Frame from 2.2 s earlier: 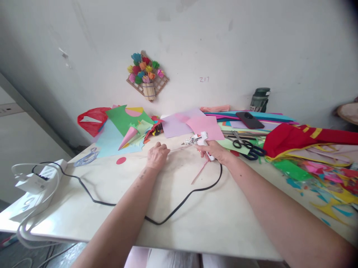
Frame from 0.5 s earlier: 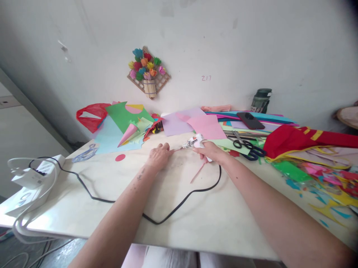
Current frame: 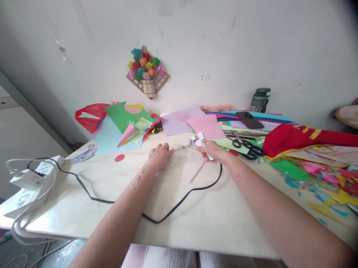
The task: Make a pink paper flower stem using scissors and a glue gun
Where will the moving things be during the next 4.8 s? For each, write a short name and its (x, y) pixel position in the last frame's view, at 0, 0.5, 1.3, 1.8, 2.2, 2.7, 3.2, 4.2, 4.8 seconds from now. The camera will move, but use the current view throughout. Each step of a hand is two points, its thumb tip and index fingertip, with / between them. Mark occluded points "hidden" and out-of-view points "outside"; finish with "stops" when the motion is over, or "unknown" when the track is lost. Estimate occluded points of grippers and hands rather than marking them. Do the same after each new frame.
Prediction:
left hand: (166, 155)/(173, 153) (167, 155)/(173, 154) (166, 155)/(174, 153) (166, 155)/(175, 152) (166, 155)/(175, 152) (167, 155)/(176, 152) (167, 153)/(174, 151) (161, 156)/(165, 154) (163, 155)/(165, 154)
right hand: (194, 148)/(202, 154) (194, 148)/(202, 153) (199, 146)/(204, 149) (197, 145)/(202, 149) (196, 147)/(201, 150) (190, 149)/(197, 153) (189, 149)/(196, 155) (189, 149)/(194, 152) (188, 149)/(194, 153)

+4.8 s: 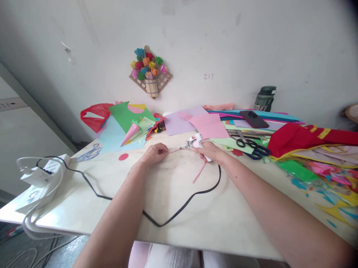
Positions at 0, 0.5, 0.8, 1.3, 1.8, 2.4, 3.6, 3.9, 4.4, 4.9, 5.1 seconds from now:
white glue gun: (196, 141) (195, 141) (195, 142) (194, 142) (191, 143) (187, 144) (184, 145) stops
thin pink paper strip: (176, 150) (176, 150) (176, 151) (175, 151) (173, 152) (172, 152) stops
left hand: (166, 154)/(168, 153) (166, 153)/(168, 152) (166, 152)/(167, 146) (166, 153)/(165, 143) (167, 153)/(162, 141) stops
right hand: (191, 149)/(197, 152) (191, 149)/(199, 153) (191, 149)/(197, 152) (190, 149)/(196, 153) (187, 151)/(193, 154) (185, 152)/(189, 155) (180, 153)/(185, 156) (181, 152)/(187, 156) (182, 153)/(186, 156) stops

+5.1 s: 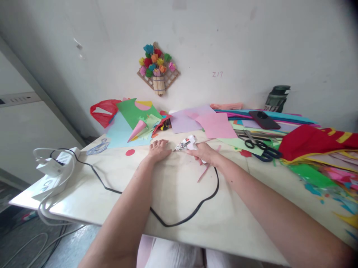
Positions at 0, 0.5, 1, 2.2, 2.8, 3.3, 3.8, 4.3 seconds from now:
white glue gun: (190, 143) (192, 142) (196, 141) (203, 140) (212, 136) (220, 134) (221, 134) (225, 132)
thin pink paper strip: (175, 150) (176, 150) (178, 149) (183, 148) (187, 146) (190, 145) hidden hidden
right hand: (186, 151)/(191, 154) (188, 151)/(193, 154) (192, 149)/(197, 153) (198, 147)/(205, 150) (207, 144)/(212, 148) (214, 140)/(219, 145) (215, 142)/(221, 147) (220, 139)/(225, 144)

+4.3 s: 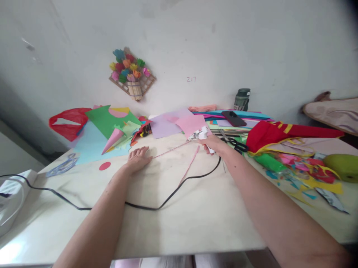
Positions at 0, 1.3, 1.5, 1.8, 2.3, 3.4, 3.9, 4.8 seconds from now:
white glue gun: (201, 134) (203, 134) (201, 135) (203, 134) (205, 133) (201, 134) (193, 131) (148, 143)
thin pink paper strip: hidden (173, 149) (173, 149) (173, 149) hidden (173, 149) (173, 149) (183, 144)
right hand: (197, 141)/(202, 145) (198, 142)/(203, 146) (197, 142)/(201, 146) (198, 141)/(203, 145) (200, 140)/(205, 144) (197, 142)/(202, 146) (189, 139)/(193, 143) (156, 148)/(153, 140)

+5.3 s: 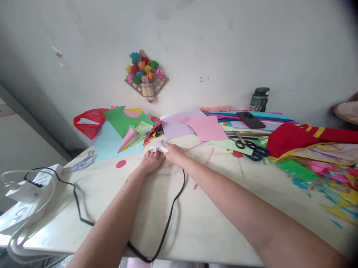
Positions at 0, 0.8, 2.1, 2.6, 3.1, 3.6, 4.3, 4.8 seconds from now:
white glue gun: (157, 148) (147, 148) (162, 151) stops
thin pink paper strip: (193, 147) (193, 147) (181, 152) (178, 154) (179, 153) (180, 152) (181, 151) (178, 153)
thin pink paper strip: (205, 165) (205, 165) (193, 149) (190, 145) (180, 145) (184, 143) (177, 142) (192, 149)
left hand: (164, 157)/(160, 152) (162, 158)/(162, 154) (166, 157)/(168, 144) (164, 157)/(165, 152) stops
right hand: (166, 153)/(162, 145) (148, 149)/(152, 144) (194, 152)/(192, 151) (184, 149)/(183, 147) (180, 149)/(180, 149) (179, 147)/(180, 147) (179, 145)/(181, 145) (177, 146)/(173, 148)

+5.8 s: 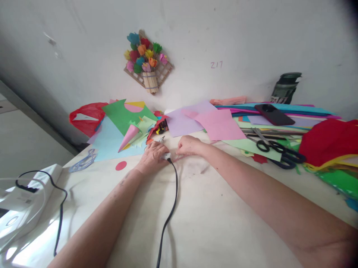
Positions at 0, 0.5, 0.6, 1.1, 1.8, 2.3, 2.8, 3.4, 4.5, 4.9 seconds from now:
white glue gun: (164, 153) (164, 153) (165, 153) (165, 153) (165, 153) (165, 153) (165, 153) (157, 153) (152, 149) (152, 149)
thin pink paper strip: (178, 159) (177, 160) (176, 160) (176, 160) (175, 160) (176, 160) (175, 160) (173, 161) (184, 158) (188, 155)
thin pink paper strip: (205, 168) (206, 165) (204, 164) (205, 165) (206, 165) (210, 168) (211, 170) (211, 172) (211, 167) hidden
left hand: (166, 160)/(169, 154) (166, 159)/(169, 153) (166, 159)/(169, 153) (167, 159)/(169, 154) (167, 159)/(169, 154) (166, 159)/(169, 154) (167, 159)/(170, 154) (157, 161)/(165, 156) (176, 165)/(176, 162) (177, 161)/(182, 156)
right hand: (177, 155)/(182, 155) (181, 156)/(178, 155) (181, 155)/(178, 154) (180, 157)/(175, 158) (179, 159)/(175, 159) (179, 157)/(175, 158) (182, 158)/(178, 162) (182, 159)/(180, 161) (202, 154)/(200, 152) (200, 147)/(194, 147)

